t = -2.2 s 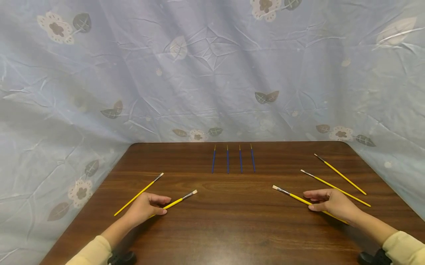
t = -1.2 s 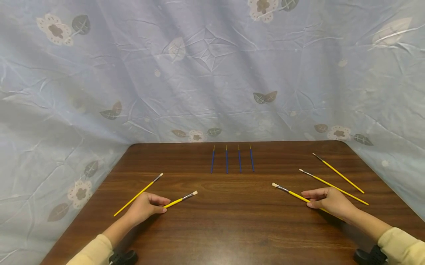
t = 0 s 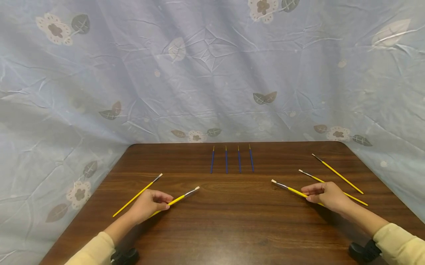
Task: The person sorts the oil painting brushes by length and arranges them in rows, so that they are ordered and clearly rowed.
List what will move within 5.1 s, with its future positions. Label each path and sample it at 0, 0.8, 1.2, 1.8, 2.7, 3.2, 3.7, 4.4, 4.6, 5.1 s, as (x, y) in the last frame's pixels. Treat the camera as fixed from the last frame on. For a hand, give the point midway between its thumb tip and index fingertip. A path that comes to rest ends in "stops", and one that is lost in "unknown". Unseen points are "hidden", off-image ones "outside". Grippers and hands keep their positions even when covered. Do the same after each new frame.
long yellow paintbrush: (171, 203) (185, 206) (196, 208) (211, 210) (221, 212) (223, 214) stops
long yellow paintbrush: (306, 197) (287, 199) (276, 201) (262, 205) (250, 210) (249, 211) (248, 211) stops
left hand: (172, 202) (188, 200) (199, 202) (213, 204) (223, 208) stops
right hand: (302, 194) (281, 194) (270, 195) (258, 198) (247, 204) (245, 206) (244, 205) stops

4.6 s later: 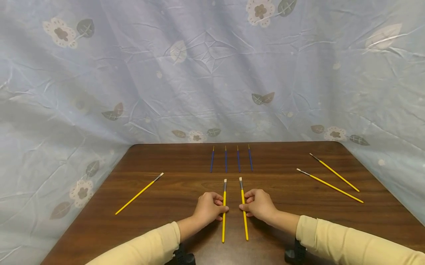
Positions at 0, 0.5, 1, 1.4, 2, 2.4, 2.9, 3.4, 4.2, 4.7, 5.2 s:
left hand: (225, 205) (226, 205) (225, 204) (224, 203) (213, 197) (195, 190) (173, 184) (156, 183) (141, 185) (144, 186) (146, 187)
right hand: (241, 203) (240, 202) (241, 202) (242, 201) (250, 193) (258, 188) (282, 178) (303, 170) (318, 171) (319, 175) (317, 179)

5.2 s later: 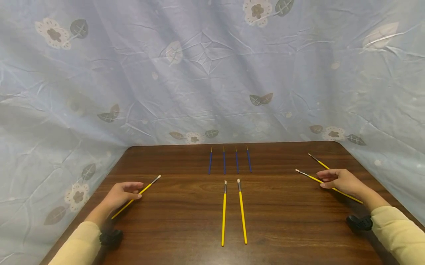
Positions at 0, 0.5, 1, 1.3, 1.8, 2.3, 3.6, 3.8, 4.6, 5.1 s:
slim yellow paintbrush: (136, 197) (136, 197) (136, 197) (136, 196) (136, 195) (137, 194) (159, 192) (165, 193) (182, 199) (190, 203)
slim yellow paintbrush: (329, 186) (328, 186) (329, 186) (328, 185) (329, 185) (329, 185) (311, 183) (305, 184) (290, 193) (277, 199)
left hand: (143, 190) (145, 191) (144, 191) (143, 191) (143, 191) (142, 191) (164, 184) (169, 184) (185, 190) (192, 194)
right hand: (316, 180) (316, 181) (316, 181) (316, 181) (317, 181) (317, 181) (301, 176) (297, 176) (282, 183) (271, 188)

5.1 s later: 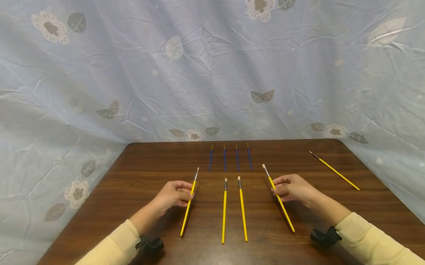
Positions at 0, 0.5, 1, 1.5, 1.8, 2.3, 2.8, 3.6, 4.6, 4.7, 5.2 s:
slim yellow paintbrush: (190, 201) (194, 206) (198, 209) (201, 209) (202, 209) stops
slim yellow paintbrush: (278, 197) (267, 206) (264, 209) (261, 209) stops
left hand: (192, 191) (197, 197) (201, 200) (203, 200) stops
right hand: (271, 186) (261, 194) (258, 198) (256, 199) (256, 199) (255, 200) (255, 200) (255, 199) (255, 199) (255, 198) (261, 192)

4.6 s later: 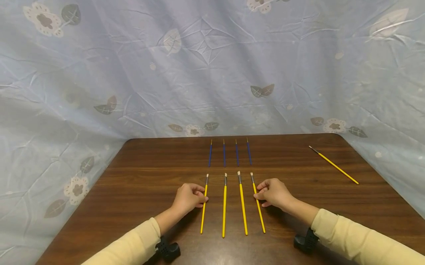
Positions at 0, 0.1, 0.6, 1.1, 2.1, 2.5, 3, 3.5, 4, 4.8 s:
right hand: (255, 193) (255, 193) (261, 187) (278, 174) (325, 154) (328, 156) (327, 159) (326, 160) (327, 161) (322, 159)

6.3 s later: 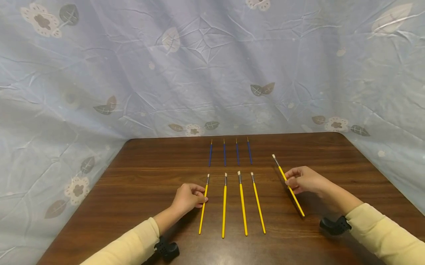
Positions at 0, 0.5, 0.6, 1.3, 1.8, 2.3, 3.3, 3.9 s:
long yellow paintbrush: (288, 185) (277, 199) (276, 200) (275, 204) (274, 204) (274, 205) (274, 204) hidden
right hand: (283, 181) (274, 193) (273, 195) (272, 199) stops

